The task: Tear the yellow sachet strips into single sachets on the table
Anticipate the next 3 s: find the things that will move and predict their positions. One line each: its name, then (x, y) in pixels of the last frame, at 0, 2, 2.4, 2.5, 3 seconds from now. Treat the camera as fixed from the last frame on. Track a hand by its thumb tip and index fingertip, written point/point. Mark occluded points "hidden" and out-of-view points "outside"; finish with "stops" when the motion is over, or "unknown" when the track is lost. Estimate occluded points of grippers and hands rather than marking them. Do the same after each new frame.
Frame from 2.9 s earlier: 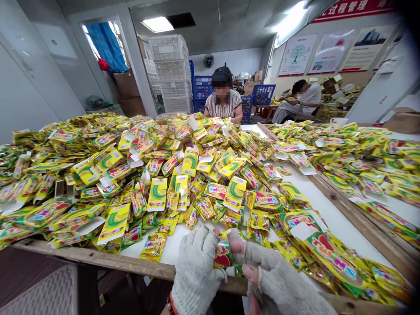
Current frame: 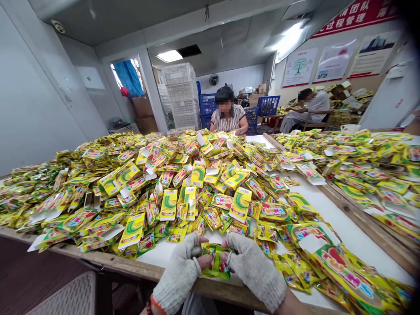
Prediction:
yellow carton with fruit print: (190, 202) (216, 252) (222, 257) (220, 256) (230, 257)
bunch of green and yellow sachets: (215, 260) (236, 245) (235, 249) (235, 250) hidden
left hand: (215, 255)/(208, 244) (210, 267)/(211, 237) (212, 264)/(219, 242) (212, 261)/(217, 237) (219, 268)/(227, 241)
right hand: (224, 254)/(224, 251) (243, 236)/(238, 235) unknown

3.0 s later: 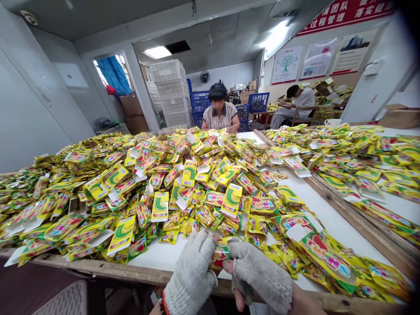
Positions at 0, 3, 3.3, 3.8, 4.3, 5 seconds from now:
bunch of green and yellow sachets: hidden hidden hidden (214, 223) (209, 235) (218, 242)
left hand: (212, 265)/(218, 238) (201, 221)/(201, 210) (200, 225)/(201, 222) (203, 236)/(204, 236) (199, 233)/(197, 231) (196, 231)/(201, 230)
right hand: (223, 261)/(223, 268) (268, 202)/(257, 201) (231, 231)/(230, 229) (227, 227)/(224, 228) (215, 233)/(214, 229) (220, 235)/(217, 236)

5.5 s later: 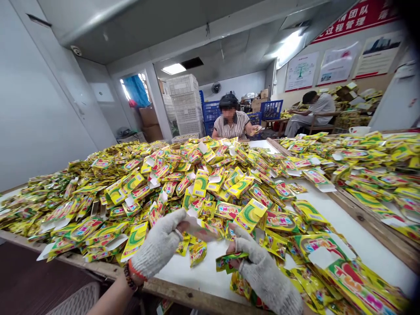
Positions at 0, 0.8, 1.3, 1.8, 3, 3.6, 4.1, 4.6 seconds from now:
yellow carton with fruit print: (197, 230) (225, 263) (233, 268) (234, 272) hidden hidden hidden hidden
bunch of green and yellow sachets: (230, 262) (251, 259) (249, 256) hidden hidden hidden hidden hidden
bunch of green and yellow sachets: hidden hidden hidden hidden (248, 260) (237, 260) (237, 258) (232, 262)
left hand: (187, 222)/(188, 218) (216, 278)/(217, 245) (222, 285)/(228, 254) (216, 290)/(227, 255) (240, 282)/(240, 271) (231, 256)/(222, 262) (229, 252)/(222, 259) (230, 262)/(222, 264)
right hand: (235, 260)/(229, 258) (253, 253)/(249, 248) (253, 257)/(247, 258) (238, 292)/(231, 290) (258, 263)/(251, 261) (243, 257)/(254, 265) (250, 254)/(245, 254) unknown

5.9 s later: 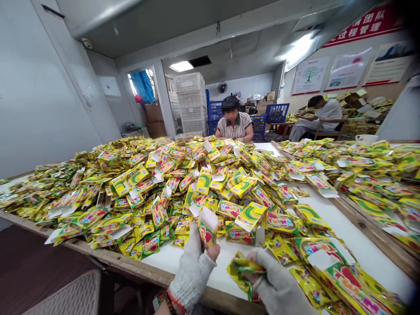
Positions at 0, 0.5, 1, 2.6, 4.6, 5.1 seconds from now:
yellow carton with fruit print: (207, 229) (231, 269) (232, 264) hidden hidden hidden
yellow carton with fruit print: (251, 216) (251, 216) (251, 216) (251, 216) (258, 204) (235, 250)
bunch of yellow sachets: hidden hidden hidden hidden (289, 241) (261, 263)
left hand: (218, 247)/(205, 226) (217, 281)/(224, 251) (217, 279)/(223, 248) (187, 243)/(186, 233) (262, 218)/(250, 197) (237, 264)/(228, 219)

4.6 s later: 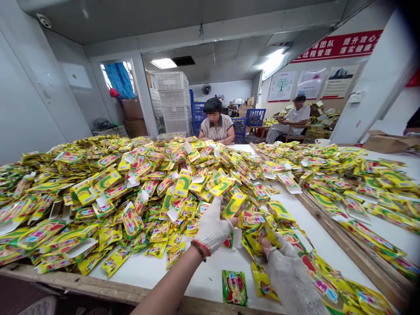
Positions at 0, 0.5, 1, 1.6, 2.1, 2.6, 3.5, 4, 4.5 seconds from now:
yellow carton with fruit print: (234, 205) (210, 254) (210, 274) (211, 269) (205, 278) hidden hidden hidden hidden
bunch of yellow sachets: (260, 239) (235, 264) (231, 274) hidden hidden hidden hidden hidden hidden
green sachet with red fruit print: (234, 287) (234, 287) (234, 287) (234, 287) (234, 287) (234, 287) (224, 276) (219, 271) (222, 264)
left hand: (237, 219)/(227, 198) (212, 268)/(204, 223) (197, 287)/(207, 255) (197, 288)/(209, 250) (210, 271)/(203, 270) (138, 246)/(148, 232) (196, 258)/(192, 265) (192, 226)/(189, 229) (221, 262)/(212, 264)
right hand: (257, 237)/(250, 225) (229, 261)/(225, 248) (229, 268)/(225, 256) (220, 266)/(217, 278) (216, 268)/(219, 282) (274, 220)/(266, 224) unknown

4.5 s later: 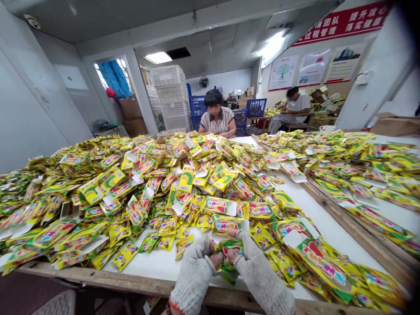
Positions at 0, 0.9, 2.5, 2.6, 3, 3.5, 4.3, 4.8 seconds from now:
yellow carton with fruit print: (229, 227) (230, 249) (236, 262) (226, 255) (252, 197) hidden hidden hidden
green sachet with red fruit print: (229, 255) (249, 245) hidden hidden hidden hidden hidden hidden
light green sachet: (228, 269) (228, 269) (228, 269) (228, 269) (228, 269) (223, 270) (212, 260) (214, 262)
yellow sachet: (184, 247) (184, 247) (184, 247) (184, 247) (184, 247) (201, 255) hidden hidden
left hand: (229, 253)/(220, 254) (222, 260)/(225, 234) (235, 280)/(231, 240) (235, 268)/(222, 234) (190, 227)/(192, 224) (192, 250)/(190, 247) (213, 252)/(209, 257) (155, 215)/(149, 204)
right hand: (231, 248)/(229, 236) (247, 237)/(245, 238) (230, 264)/(233, 278) (233, 254)/(243, 275) (271, 213)/(273, 219) (231, 273)/(233, 268) (224, 256)/(226, 261) (218, 262)/(216, 262)

